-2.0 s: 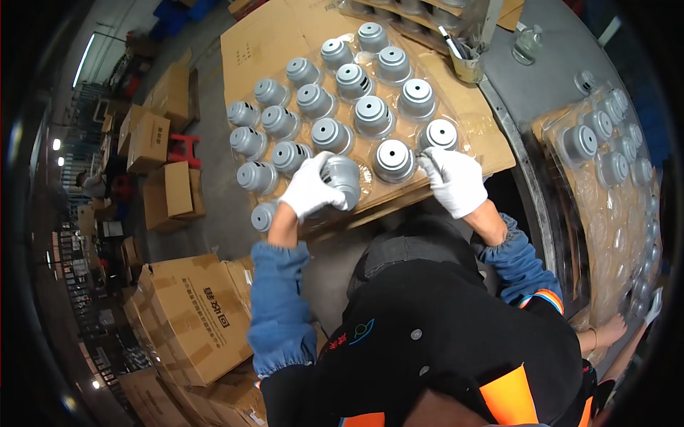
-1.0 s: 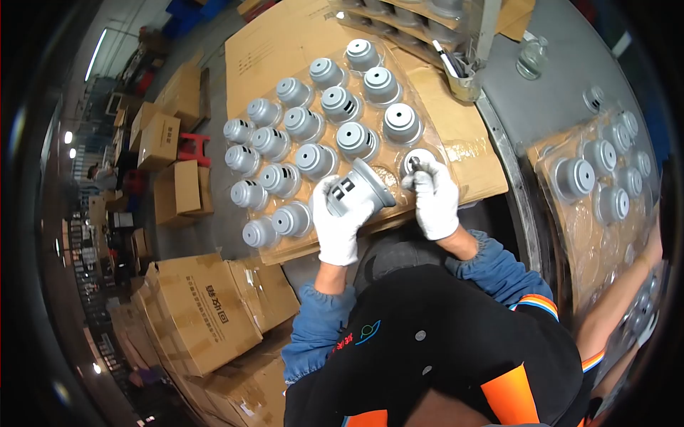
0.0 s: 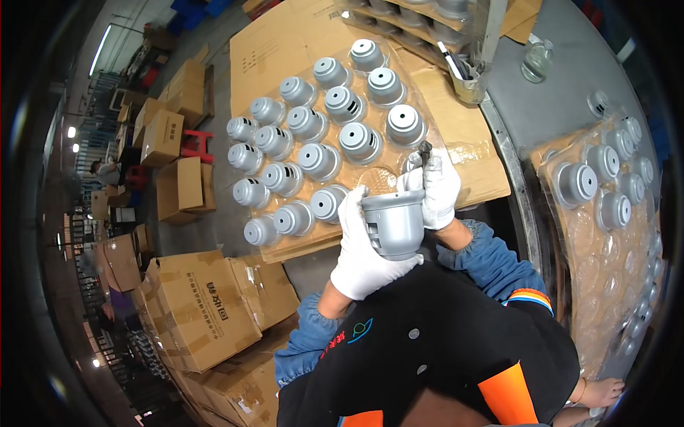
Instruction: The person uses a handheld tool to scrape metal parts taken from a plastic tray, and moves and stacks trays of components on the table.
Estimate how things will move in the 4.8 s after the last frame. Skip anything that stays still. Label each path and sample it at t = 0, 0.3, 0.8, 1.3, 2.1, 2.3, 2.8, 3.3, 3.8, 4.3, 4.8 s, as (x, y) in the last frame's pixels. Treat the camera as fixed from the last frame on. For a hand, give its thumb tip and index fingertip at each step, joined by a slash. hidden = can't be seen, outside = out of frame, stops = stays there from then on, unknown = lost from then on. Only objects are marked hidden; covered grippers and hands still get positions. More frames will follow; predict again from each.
small metal scraping tool: (425, 152) (403, 156) (371, 203) (377, 207) (398, 157) (357, 174) (448, 140) (484, 148) (458, 159) (457, 152) (422, 143)
gray cup-shaped metal part: (393, 224) (381, 227) (363, 232) (363, 232) (367, 231) (386, 241) (381, 190) (377, 185) (371, 179) stops
gray cup-shaped metal part: (415, 164) (415, 164) (415, 164) (415, 164) (415, 164) (415, 164) (415, 164) (426, 165) (411, 200) (414, 212) (398, 213)
left hand: (416, 257)/(360, 189) (391, 258)/(358, 198) (369, 251)/(340, 209) (368, 252)/(351, 209) (373, 252)/(348, 206) (387, 256)/(372, 210) (374, 194)/(370, 171) (422, 186)/(421, 151) (432, 225)/(382, 189) (438, 237)/(396, 207) (410, 241)/(385, 210)
right hand: (429, 158)/(413, 155) (406, 163)/(398, 161) (385, 210)/(376, 192) (398, 213)/(384, 199) (398, 177)/(400, 182) (371, 180)/(376, 175) (452, 145)/(454, 150) (483, 155)/(479, 158) (462, 164)/(441, 169) (463, 158)/(439, 166) (423, 150)/(409, 162)

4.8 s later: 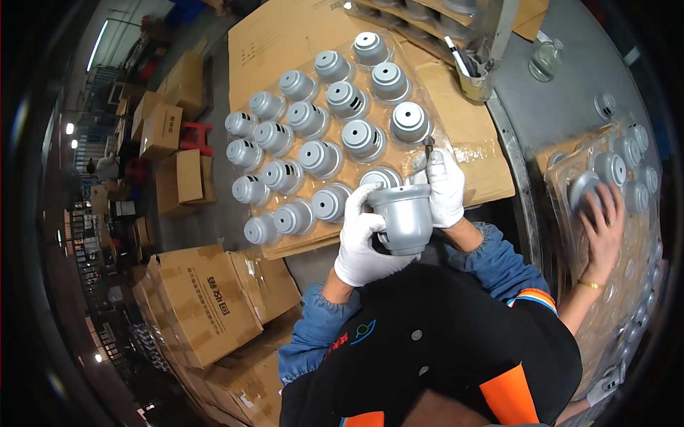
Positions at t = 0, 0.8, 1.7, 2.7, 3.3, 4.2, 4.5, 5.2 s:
small metal scraping tool: (429, 146) (365, 196) (378, 191) (417, 147) (461, 117) (303, 161) (258, 175) (294, 159)
gray cup-shaped metal part: (403, 219) (340, 215) (351, 214) (370, 210) (431, 170) stops
gray cup-shaped metal part: (250, 190) (250, 190) (250, 190) (250, 190) (250, 190) (248, 187) (216, 206) (277, 221)
left hand: (414, 247)/(390, 218) (358, 238)/(344, 233) (364, 235)/(351, 230) (377, 232)/(365, 224) (438, 174)/(419, 155) (252, 198)/(242, 177) (227, 215)/(207, 199) (294, 241)/(248, 192)
right hand: (430, 154)/(415, 165) (379, 204)/(387, 193) (388, 204)/(395, 193) (412, 163)/(415, 177) (457, 127)/(459, 127) (302, 171)/(305, 164) (254, 186)/(257, 177) (291, 169)/(285, 175)

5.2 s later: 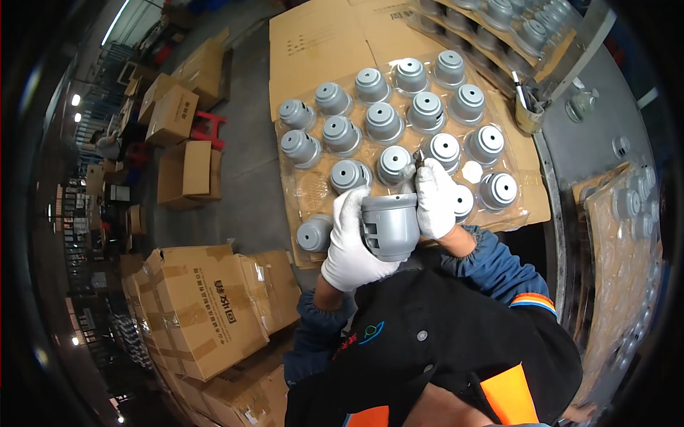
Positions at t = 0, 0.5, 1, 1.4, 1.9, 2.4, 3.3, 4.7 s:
small metal scraping tool: (419, 160) (411, 154) (412, 181) (413, 183) (417, 190) (413, 145) (398, 152) (445, 144)
gray cup-shaped metal part: (390, 226) (403, 215) (393, 212) (392, 210) (386, 208) (375, 218) (310, 186) (310, 186)
gray cup-shaped metal part: (348, 177) (348, 177) (348, 177) (348, 177) (348, 177) (348, 177) (348, 177) (419, 209)
left hand: (402, 250)/(363, 187) (412, 241)/(381, 192) (402, 233)/(378, 189) (395, 233)/(381, 188) (390, 235)/(383, 197) (381, 243)/(361, 198) (314, 176)/(315, 152) (428, 230)/(413, 174)
right hand: (416, 170)/(402, 175) (415, 163)/(410, 150) (426, 191)/(426, 173) (426, 194)/(434, 181) (435, 208)/(436, 200) (407, 180)/(409, 181) (396, 160)/(399, 159) (447, 148)/(444, 141)

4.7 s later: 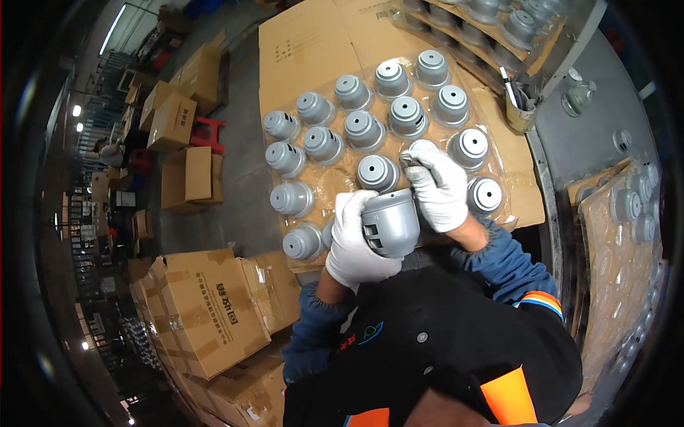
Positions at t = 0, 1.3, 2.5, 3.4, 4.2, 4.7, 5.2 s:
small metal scraping tool: (408, 159) (407, 154) (446, 145) (429, 152) (414, 202) stops
gray cup-shaped metal part: (389, 222) (375, 218) (329, 187) stops
gray cup-shaped metal part: (377, 173) (377, 173) (374, 170) (404, 223) (391, 218) (380, 208) (378, 206)
left hand: (395, 245)/(374, 193) (376, 242)/(359, 192) (375, 187)/(361, 157) (409, 251)/(389, 192) (392, 241)/(394, 196) (384, 238)/(391, 197) (382, 235)/(388, 195)
right hand: (409, 164)/(408, 156) (402, 180)/(403, 182) (443, 152)/(442, 151) (428, 157)/(425, 155) (424, 215)/(431, 198) (418, 216)/(434, 214) (429, 184)/(427, 214)

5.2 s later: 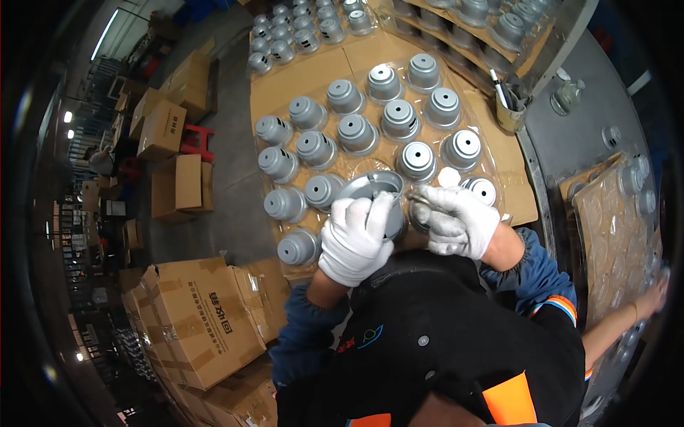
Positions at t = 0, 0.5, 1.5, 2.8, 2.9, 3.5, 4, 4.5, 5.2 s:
small metal scraping tool: (415, 196) (457, 144) (489, 142) (462, 125) (462, 124) (454, 130) (428, 162) (424, 168) (458, 135)
gray cup-shaped metal part: (376, 206) (380, 206) hidden (371, 173) stops
gray cup-shaped metal part: (416, 160) (416, 160) (428, 151) (436, 198) (437, 198) (434, 202) (407, 183) (402, 180) (419, 188)
left hand: (381, 236)/(387, 194) (394, 238)/(370, 176) (432, 174)/(415, 138) (439, 229)/(412, 163) (440, 229)/(414, 163) (434, 228)/(417, 170) (405, 212)/(390, 161) (402, 208)/(400, 166) (417, 216)/(407, 164)
right hand: (428, 182)/(427, 212) (455, 152)/(456, 147) (487, 145)/(479, 151) (463, 130)/(447, 140) (465, 128)/(446, 140) (452, 135)/(439, 143) (437, 173)/(435, 154) (436, 180)/(443, 170) (460, 142)/(454, 160)

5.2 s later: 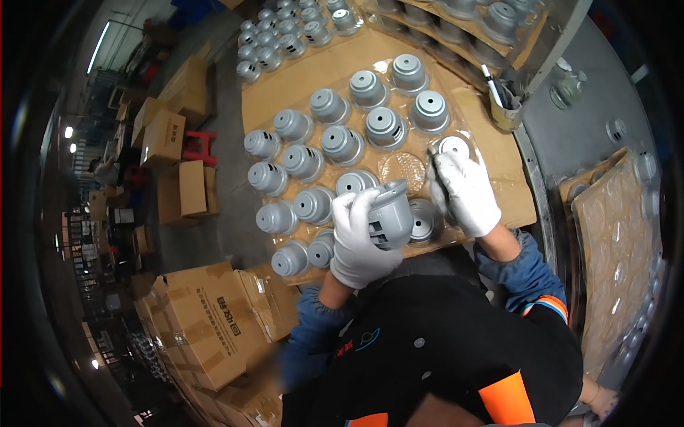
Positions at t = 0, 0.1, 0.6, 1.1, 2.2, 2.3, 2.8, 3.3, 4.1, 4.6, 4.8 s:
small metal scraping tool: (433, 155) (432, 176) (492, 139) (503, 133) (486, 126) (475, 131) (465, 140) (444, 146) (442, 192) (448, 191) (451, 188)
gray cup-shaped metal part: (389, 217) (403, 221) (398, 169) (413, 162) stops
gray cup-shaped metal part: (452, 151) (452, 151) (452, 151) (464, 154) (458, 187) (453, 194) (446, 206) (433, 215) (421, 210) (418, 203) (414, 198)
left hand: (393, 238)/(377, 190) (406, 246)/(393, 192) (407, 196)/(392, 151) (459, 167)/(459, 137) (461, 219)/(448, 190) (455, 228)/(445, 198) (449, 237)/(438, 222) (436, 244)/(416, 181) (416, 239)/(409, 194) (416, 236)/(423, 196) (414, 232)/(425, 195)
right hand: (434, 163)/(430, 181) (432, 171)/(432, 169) (490, 145)/(494, 144) (505, 139)/(504, 140) (488, 135)/(475, 140) (478, 139)/(466, 144) (470, 143)/(455, 152) (446, 152)/(440, 152) (458, 201)/(457, 185) (467, 201)/(470, 193) (458, 202)/(465, 198)

